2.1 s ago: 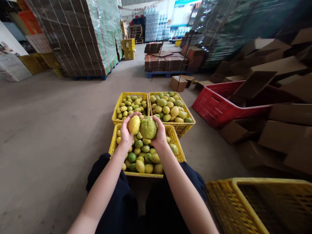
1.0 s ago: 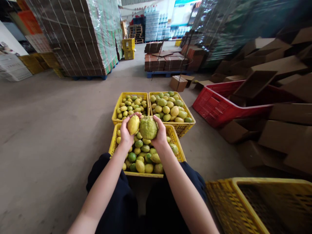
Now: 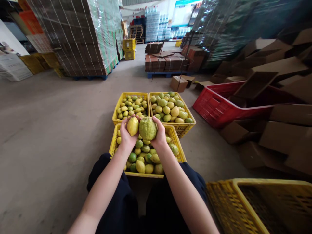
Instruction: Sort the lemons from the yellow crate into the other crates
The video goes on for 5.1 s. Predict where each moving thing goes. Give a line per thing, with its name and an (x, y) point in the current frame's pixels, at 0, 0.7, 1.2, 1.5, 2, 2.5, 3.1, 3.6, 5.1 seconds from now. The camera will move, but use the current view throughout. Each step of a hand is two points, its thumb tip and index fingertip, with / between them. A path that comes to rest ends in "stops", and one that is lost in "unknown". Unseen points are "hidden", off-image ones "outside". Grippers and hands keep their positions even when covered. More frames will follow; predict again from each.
large bumpy green lemon: (148, 129) (147, 129) (149, 131) (149, 130) (149, 126) (154, 123) (154, 123) (154, 124) (150, 125)
right hand: (151, 116)/(149, 118) (152, 119)/(146, 116) (155, 120)/(149, 117) (153, 121)/(150, 123) (153, 117)/(150, 118) (158, 120)/(154, 116) (159, 117)/(150, 114) (159, 116)/(154, 116) (141, 129)/(151, 114)

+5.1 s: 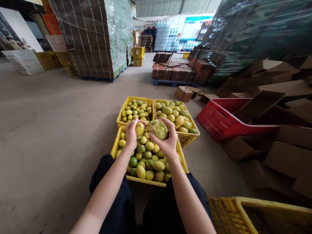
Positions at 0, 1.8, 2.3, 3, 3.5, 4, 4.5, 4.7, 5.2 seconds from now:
large bumpy green lemon: (158, 130) (188, 139) (186, 163) (177, 107) stops
oblong green lemon: hidden hidden hidden hidden hidden hidden hidden (144, 136) (177, 140)
left hand: (137, 119)/(143, 123) (146, 153)/(142, 152) (131, 155)/(130, 151) (132, 148)/(131, 145) (134, 149)/(133, 147) (132, 140)/(130, 140) (127, 140)/(124, 138) (128, 142)/(125, 140) (140, 153)/(137, 150)
right hand: (149, 133)/(160, 120) (194, 131)/(193, 131) (182, 155)/(183, 157) (176, 105)/(179, 100) (178, 107)/(183, 105) (156, 143)/(151, 136) (140, 144)/(139, 139) (139, 136)/(142, 135) (178, 133)/(173, 131)

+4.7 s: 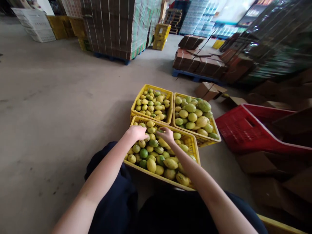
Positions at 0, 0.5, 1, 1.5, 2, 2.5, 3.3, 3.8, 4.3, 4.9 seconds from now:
oblong green lemon: (161, 131) (208, 146) (246, 156) (265, 164) (239, 153) (224, 145) (210, 139) (205, 133) (211, 142) (200, 131)
large yellow lemon: hidden hidden hidden hidden hidden hidden hidden (164, 118) (169, 129) (169, 131)
oval yellow lemon: (151, 165) (151, 165) (159, 170) (152, 169) (153, 168) (146, 161) stops
left hand: (148, 136)/(143, 132) (158, 149)/(154, 145) (172, 176)/(166, 173) (156, 173)/(158, 171) (152, 171)/(155, 167) (136, 145)/(136, 143) (133, 137)/(136, 132) (163, 109)/(164, 115) (167, 117)/(175, 117) (164, 119)/(174, 117)
right hand: (157, 130)/(159, 130) (211, 138)/(205, 135) (252, 149)/(239, 141) (265, 157)/(256, 149) (245, 155)/(248, 144) (231, 147)/(231, 137) (216, 136)/(215, 130) (215, 125)/(209, 125) (216, 132)/(213, 129) (209, 129)/(206, 125)

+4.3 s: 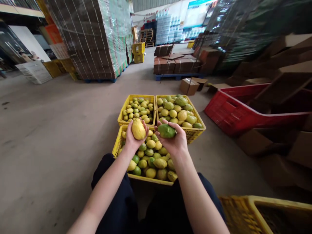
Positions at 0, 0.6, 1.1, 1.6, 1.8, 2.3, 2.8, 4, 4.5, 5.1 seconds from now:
oblong green lemon: (166, 131) (156, 124) (148, 125) (147, 129) (149, 128) (154, 126) (154, 127) (154, 128) (155, 132) (153, 134)
large yellow lemon: (138, 129) (138, 131) (134, 128) (137, 130) (135, 128) (138, 127) (135, 129) (137, 127) (142, 133) (140, 136)
left hand: (133, 119)/(141, 118) (131, 122)/(140, 118) (127, 119)/(134, 119) (131, 124)/(136, 122) (131, 120)/(136, 120) (133, 123)/(138, 119) (130, 124)/(139, 121) (132, 119)/(139, 120) (137, 122)/(142, 125) (135, 127)/(138, 129)
right hand: (166, 122)/(165, 120) (160, 121)/(159, 119) (143, 122)/(147, 124) (136, 132)/(144, 127) (139, 126)/(147, 125) (155, 116)/(154, 124) (158, 118)/(153, 123) (156, 118)/(153, 122) (158, 122)/(156, 125) (157, 127)/(152, 128)

